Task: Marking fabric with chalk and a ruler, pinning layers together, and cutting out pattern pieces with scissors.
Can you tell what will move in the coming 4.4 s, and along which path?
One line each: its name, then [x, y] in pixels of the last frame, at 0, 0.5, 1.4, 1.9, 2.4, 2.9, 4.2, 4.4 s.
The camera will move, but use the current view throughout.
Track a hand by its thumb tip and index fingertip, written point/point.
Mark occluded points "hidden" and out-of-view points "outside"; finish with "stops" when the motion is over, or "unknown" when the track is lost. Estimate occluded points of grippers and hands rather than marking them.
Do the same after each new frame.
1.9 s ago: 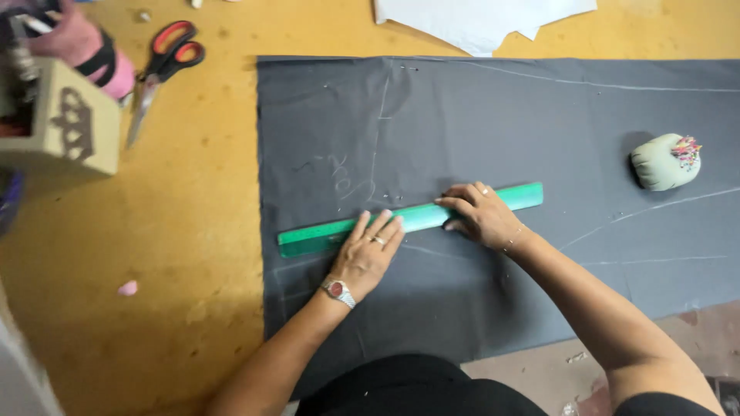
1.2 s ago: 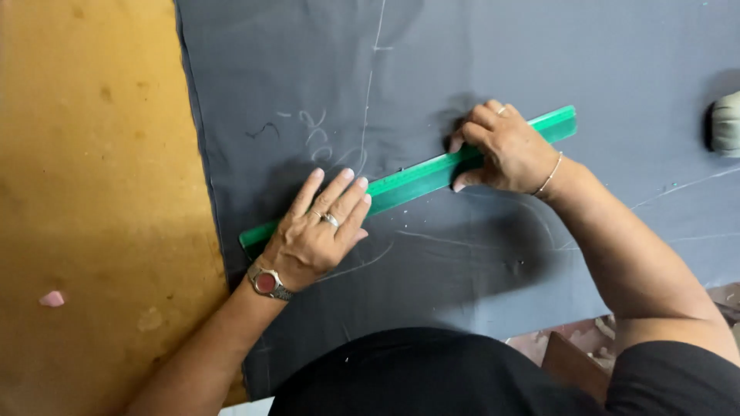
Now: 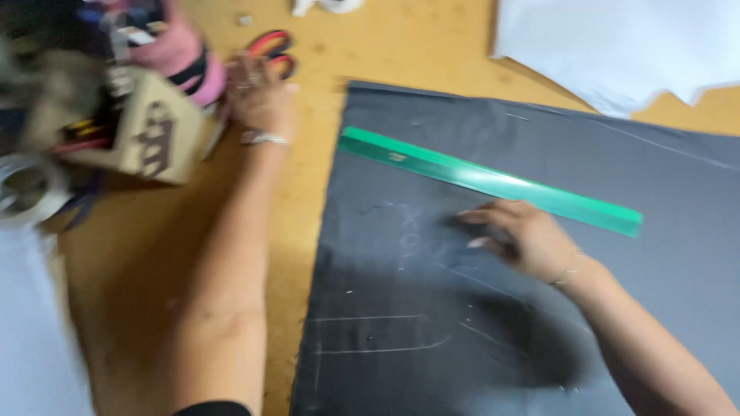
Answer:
scissors with red and black handles: [240, 87] [289, 95] [626, 289] [701, 205] [685, 153] [688, 99] [709, 126] [656, 117]
left hand: [294, 88]/[262, 59] [295, 95]/[268, 66] [625, 299]/[596, 304] [541, 184]/[536, 137] [551, 183]/[559, 132] [575, 183]/[568, 122] [575, 185]/[568, 130] [572, 185]/[567, 132]
right hand: [472, 245]/[462, 218] [507, 272]/[484, 260] [617, 340]/[550, 338] [708, 249]/[697, 209] [738, 190]/[694, 163] [709, 137]/[689, 121] [712, 175]/[699, 146] [656, 155]/[658, 134]

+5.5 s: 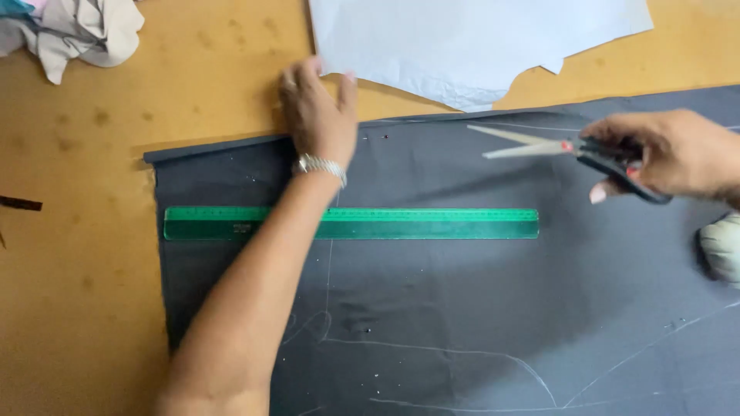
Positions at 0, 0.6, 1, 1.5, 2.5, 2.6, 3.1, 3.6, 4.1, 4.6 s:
scissors with red and black handles: [568, 147] [587, 257] hidden hidden hidden hidden hidden outside [545, 218] [550, 124]
white pattern paper sheet: [462, 40] [386, 34] outside hidden hidden hidden hidden hidden hidden hidden
left hand: [347, 75]/[322, 66] [251, 90]/[238, 94] unknown
right hand: [596, 200]/[587, 140] [567, 302]/[557, 265] outside unknown

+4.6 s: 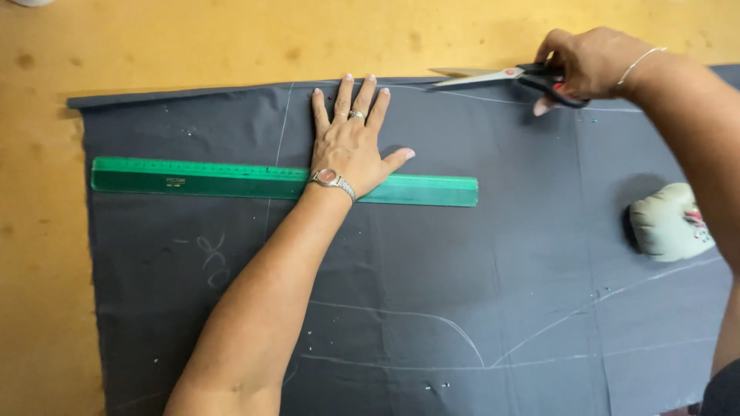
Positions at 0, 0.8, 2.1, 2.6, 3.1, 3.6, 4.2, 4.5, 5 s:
scissors with red and black handles: [512, 73] [479, 76] [442, 78] [436, 82] [420, 87] [409, 89] [395, 89] [379, 83] [372, 84]
left hand: [411, 151]/[385, 91] [411, 152]/[376, 90] [352, 166]/[329, 103] [351, 166]/[328, 104] [352, 166]/[327, 104] [323, 169]/[297, 102] [320, 168]/[292, 106] stops
right hand: [537, 114]/[546, 63] [508, 109]/[509, 73] [469, 112]/[468, 74] [462, 118]/[463, 84] [442, 126]/[450, 84] [431, 130]/[436, 89] [417, 129]/[425, 91] [401, 125]/[410, 85] [395, 125]/[403, 87]

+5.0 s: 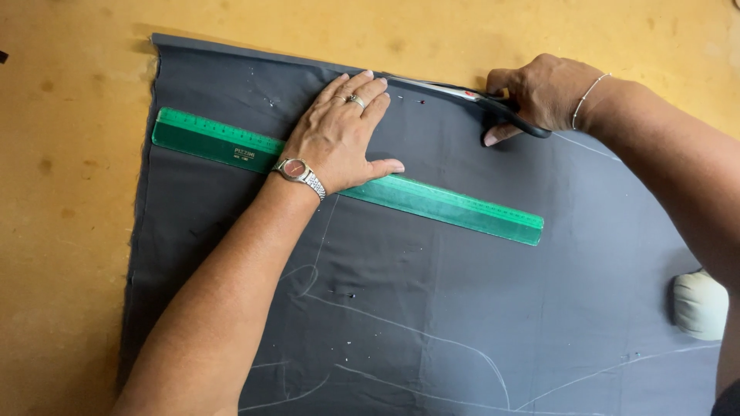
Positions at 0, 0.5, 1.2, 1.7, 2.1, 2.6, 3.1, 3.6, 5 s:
scissors with red and black handles: [472, 95] [475, 92] [462, 91] [456, 89] [455, 89] [449, 98] [488, 58] [503, 127] [547, 190]
left hand: [401, 168]/[388, 96] [401, 168]/[388, 96] [402, 168]/[384, 94] [354, 147]/[350, 85] [355, 147]/[349, 80] [356, 147]/[350, 80] [356, 145]/[350, 79] [375, 168]/[371, 111] [422, 156]/[419, 94]
right hand: [487, 143]/[501, 105] [492, 142]/[506, 108] [477, 139]/[496, 105] [471, 135]/[490, 99] [469, 135]/[490, 99] [456, 149]/[481, 109] [452, 94]/[497, 76] [508, 185]/[529, 131] [581, 232]/[591, 203]

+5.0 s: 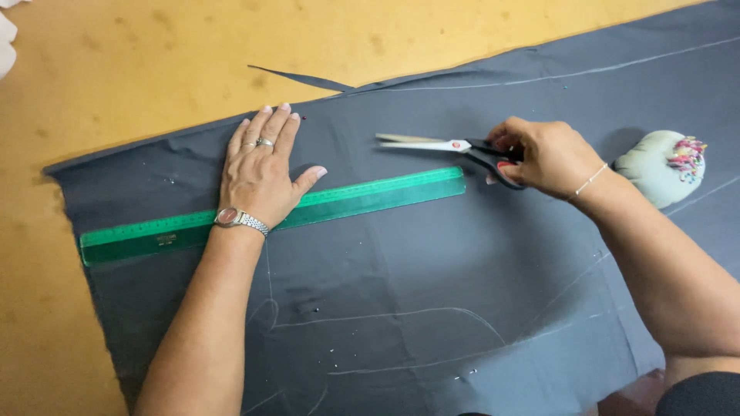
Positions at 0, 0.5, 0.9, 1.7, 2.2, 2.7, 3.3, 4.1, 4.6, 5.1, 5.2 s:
scissors with red and black handles: [458, 146] [451, 240] stops
small sewing pin: hidden hidden hidden hidden [668, 184] [557, 142] [442, 99] [437, 99] stops
left hand: [321, 172]/[294, 120] [337, 328]/[301, 266] outside outside [389, 235]/[389, 215] [445, 145]/[414, 93] [421, 106]/[403, 56] [428, 102]/[407, 69] [426, 99]/[409, 72] [423, 100]/[403, 72] [424, 98]/[402, 71]
right hand: [496, 173]/[495, 143] [503, 287]/[496, 271] outside [672, 167]/[673, 172] [668, 158]/[692, 163] [434, 88]/[434, 89] [452, 98]/[440, 100] [450, 102]/[436, 100] [436, 103]/[433, 97] [433, 107]/[436, 93] [437, 102]/[437, 94]

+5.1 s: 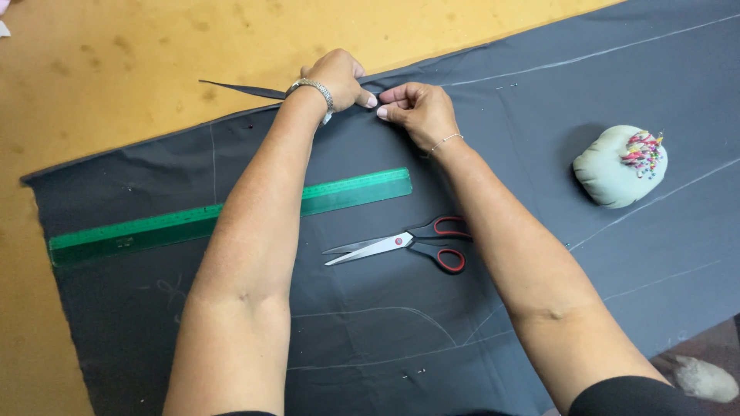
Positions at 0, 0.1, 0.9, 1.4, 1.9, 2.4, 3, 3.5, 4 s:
left hand: [372, 106]/[345, 81] [372, 105]/[343, 80] [372, 104]/[342, 76] [367, 102]/[364, 85] [366, 102]/[375, 81] [354, 88]/[362, 72] [113, 179]/[82, 140] [128, 248]/[88, 191] [222, 368]/[182, 300]
right hand: [378, 113]/[382, 100] [382, 107]/[383, 100] [372, 109]/[383, 105] [390, 105]/[387, 103] [387, 104]/[385, 100] [381, 108]/[386, 91] [445, 65]/[439, 36] [435, 190]/[428, 151] [456, 325]/[465, 275]

